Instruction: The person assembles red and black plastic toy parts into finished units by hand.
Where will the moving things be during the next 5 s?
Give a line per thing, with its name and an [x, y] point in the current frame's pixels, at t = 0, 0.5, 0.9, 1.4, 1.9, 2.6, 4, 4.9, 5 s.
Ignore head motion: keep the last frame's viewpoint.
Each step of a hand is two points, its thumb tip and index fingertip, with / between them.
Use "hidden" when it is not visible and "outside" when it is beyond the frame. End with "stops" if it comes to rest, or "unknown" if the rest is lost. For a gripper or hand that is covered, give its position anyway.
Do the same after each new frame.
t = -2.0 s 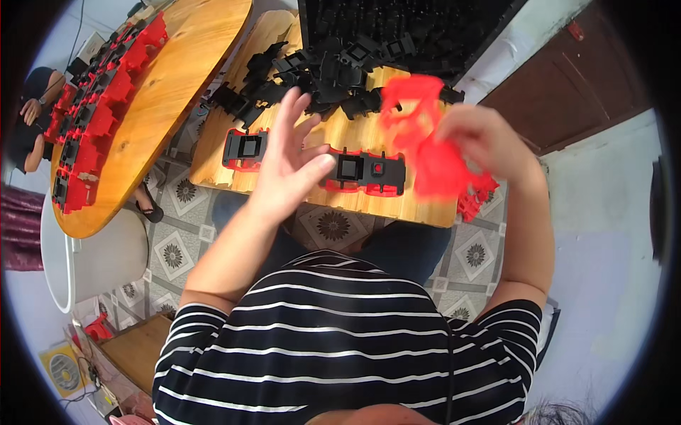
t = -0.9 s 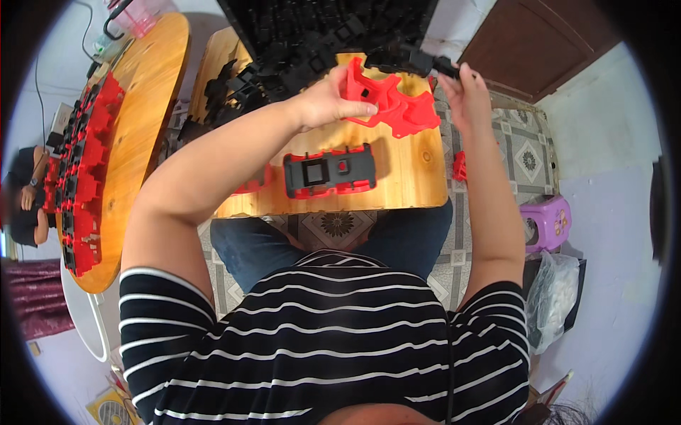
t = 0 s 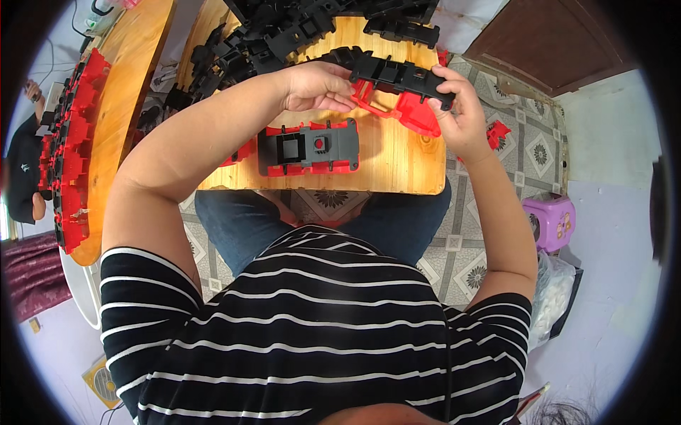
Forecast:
red plastic toy car body: [396, 108] [394, 111] [395, 110] [389, 108] [416, 81] [309, 114] [119, 16] hidden hidden
black plastic toy chassis: [398, 76] [402, 92] [403, 91] [396, 88] [416, 79] [314, 136] [114, 11] hidden hidden
left hand: [353, 91]/[358, 83] [362, 68]/[371, 86] [364, 67]/[371, 83] [368, 68]/[374, 87] [377, 53]/[382, 49] [246, 134]/[245, 77] [122, 184]/[107, 182] [185, 201]/[148, 187] [209, 188]/[166, 166]
right hand: [429, 102]/[437, 91] [430, 120]/[440, 107] [453, 96]/[445, 77] [414, 109]/[421, 77] [450, 89]/[446, 74] [381, 97]/[357, 75] [124, 21]/outside [228, 53]/[212, 8] [346, 107]/[313, 38]

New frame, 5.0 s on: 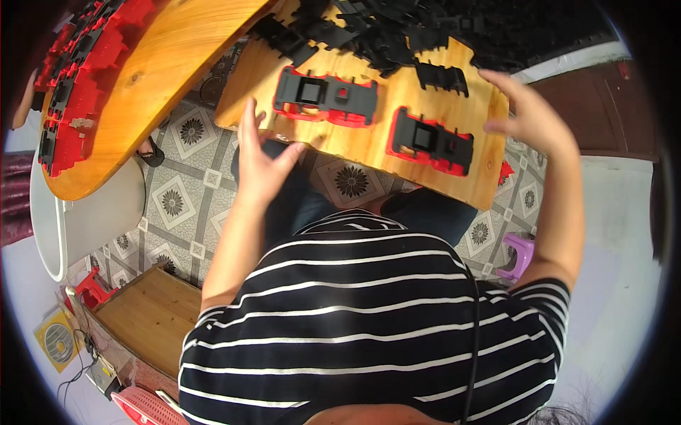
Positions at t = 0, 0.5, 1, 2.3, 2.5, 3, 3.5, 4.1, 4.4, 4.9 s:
assembled red and black toy car: [325, 98] [325, 98] [325, 98] [24, 247] [30, 160] [50, 101] [45, 114] hidden hidden hidden
assembled red and black toy car: [430, 142] [429, 139] [414, 78] outside [227, 2] [180, 21] [97, 133] [74, 154] [84, 131] [120, 57]
left hand: [294, 144]/[244, 99] [293, 129]/[251, 92] [293, 109]/[269, 97] [36, 256]/[36, 242] [32, 174]/[39, 168] [55, 112]/[59, 108] [39, 138]/[49, 126] [73, 183]/[55, 188] [56, 165]/[51, 166] [57, 166]/[51, 168]
right hand: [484, 130]/[476, 63] [437, 169]/[462, 121] [411, 112]/[455, 80] outside [265, 14]/outside [212, 46]/outside [145, 154]/[148, 56] [116, 163]/[120, 68] [130, 133]/[139, 49] [163, 70]/outside

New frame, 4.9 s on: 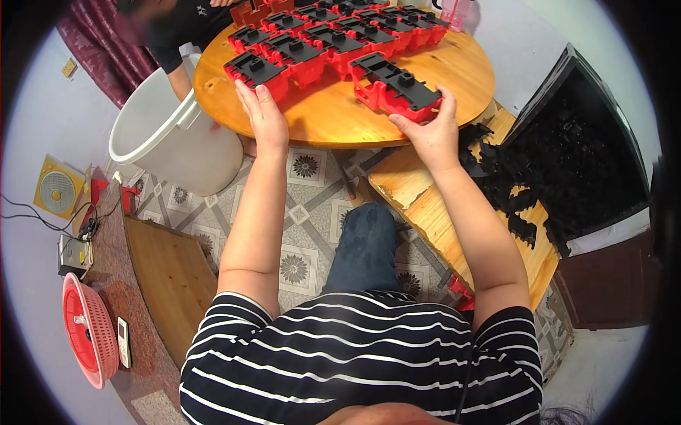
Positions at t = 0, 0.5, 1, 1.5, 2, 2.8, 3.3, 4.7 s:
stack of red plastic car bodies: hidden hidden [482, 310] [482, 310] [479, 309] [478, 330] [564, 339] [536, 255]
left hand: [260, 86]/[239, 81] [308, 116]/[258, 93] [492, 292]/[513, 275] [487, 295]/[499, 272] [488, 297]/[502, 274] [490, 296]/[503, 272] [548, 305]/[555, 267] [457, 243]/[460, 212]
right hand: [393, 117]/[439, 88] [398, 131]/[458, 93] [513, 346]/[516, 352] [456, 327]/[474, 314] [457, 328]/[471, 314] [459, 347]/[472, 339] [537, 379]/[555, 363] [482, 257]/[493, 240]

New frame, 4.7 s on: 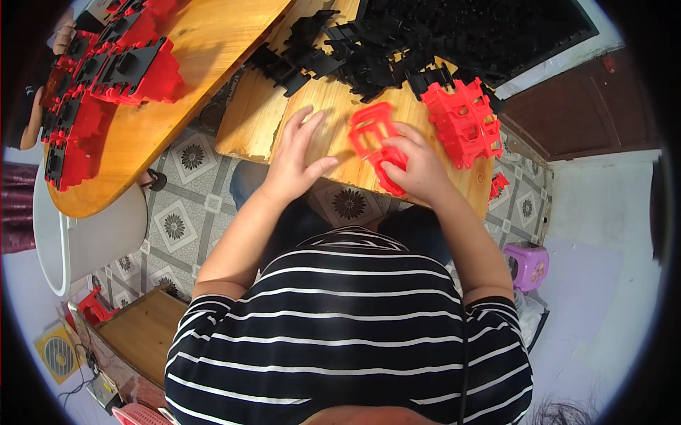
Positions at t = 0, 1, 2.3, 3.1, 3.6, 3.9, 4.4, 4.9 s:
red plastic toy car body: [381, 147] [377, 151] [365, 152] [352, 155] [303, 141] [289, 128] [307, 126] [307, 126]
black plastic toy chassis: hidden [393, 90] [365, 138] [351, 140] [303, 126] [291, 113] [304, 111] [304, 111]
black plastic toy chassis: hidden hidden [393, 85] [393, 85] [393, 85] [398, 81] [395, 159] [433, 142]
left hand: [342, 164]/[325, 128] [332, 92]/[329, 73] [349, 164]/[342, 130] [315, 126]/[328, 139] [263, 114]/[277, 126] [245, 110]/[258, 111] [365, 155]/[353, 125] [457, 148]/[463, 131]
right hand: [388, 159]/[394, 132] [443, 90]/[442, 94] [367, 168]/[362, 135] [386, 135]/[377, 133] [345, 120]/[347, 114] [374, 108]/[385, 87] [428, 185]/[434, 178] [450, 158]/[465, 144]

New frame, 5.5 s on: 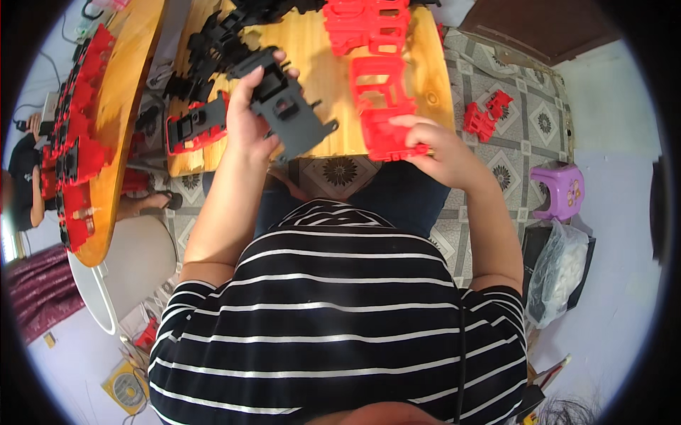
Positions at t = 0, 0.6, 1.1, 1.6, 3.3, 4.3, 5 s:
black plastic toy chassis: [283, 104] [287, 126] [395, 72] [384, 98] [331, 105] [328, 91] [69, 123]
red plastic toy car body: [387, 108] [321, 92] [321, 92] [318, 98] [328, 120] [328, 114] [77, 130]
left hand: [261, 67]/[283, 54] [286, 105]/[292, 86] [325, 63]/[312, 44] [337, 122]/[307, 68] [296, 99]/[301, 88] [186, 181]/[155, 178] [186, 187]/[155, 184]
right hand: [414, 158]/[420, 150] [368, 151]/[345, 101] [391, 90]/[403, 57] [396, 125]/[403, 81] [368, 98]/[362, 89] [390, 115]/[376, 72] [116, 94]/[99, 67]

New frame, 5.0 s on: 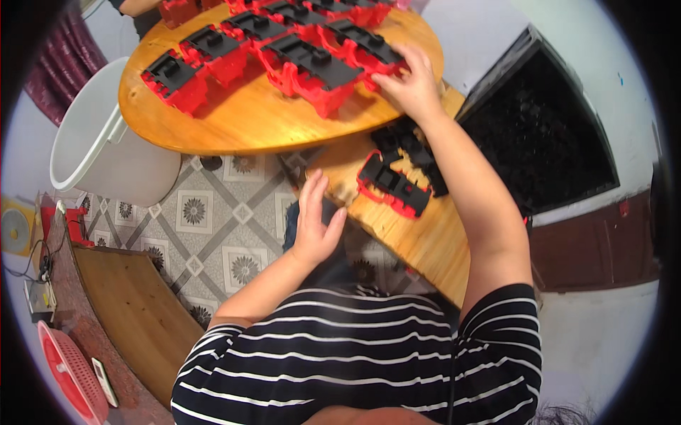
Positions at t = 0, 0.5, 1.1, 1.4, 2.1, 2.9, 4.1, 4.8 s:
assembled red and black toy car: [311, 72] [311, 72] [311, 72] [312, 67] [313, 63] [340, 64] [318, 67] [318, 67]
stack of red plastic car bodies: [504, 221] [504, 221] [504, 221] [504, 221] [504, 221] [504, 221] [492, 251] [498, 232]
red plastic toy car body: [389, 195] [393, 197] [443, 55] [380, 42] [398, 43] [412, 31] hidden hidden
black plastic toy chassis: [395, 184] [395, 184] [449, 41] [380, 34] [396, 35] [404, 18] hidden hidden
red plastic toy car body: [358, 55] [369, 59] [369, 59] [369, 59] [355, 57] [373, 62] hidden hidden
red plastic toy car body: hidden hidden hidden hidden hidden hidden [488, 221] [448, 235]
left hand: [341, 210]/[325, 178] [370, 182]/[361, 162] [309, 112]/[259, 70] [329, 85]/[279, 55] [342, 92]/[300, 48] [334, 95]/[295, 54] [460, 237]/[462, 230] [439, 261]/[451, 226]
right hand: [378, 79]/[399, 47] [405, 230]/[417, 188] [448, 76]/[468, 53] [396, 67]/[405, 37] [372, 76]/[372, 36] [410, 34]/[407, 32] [489, 262]/[506, 251] [452, 226]/[452, 214]

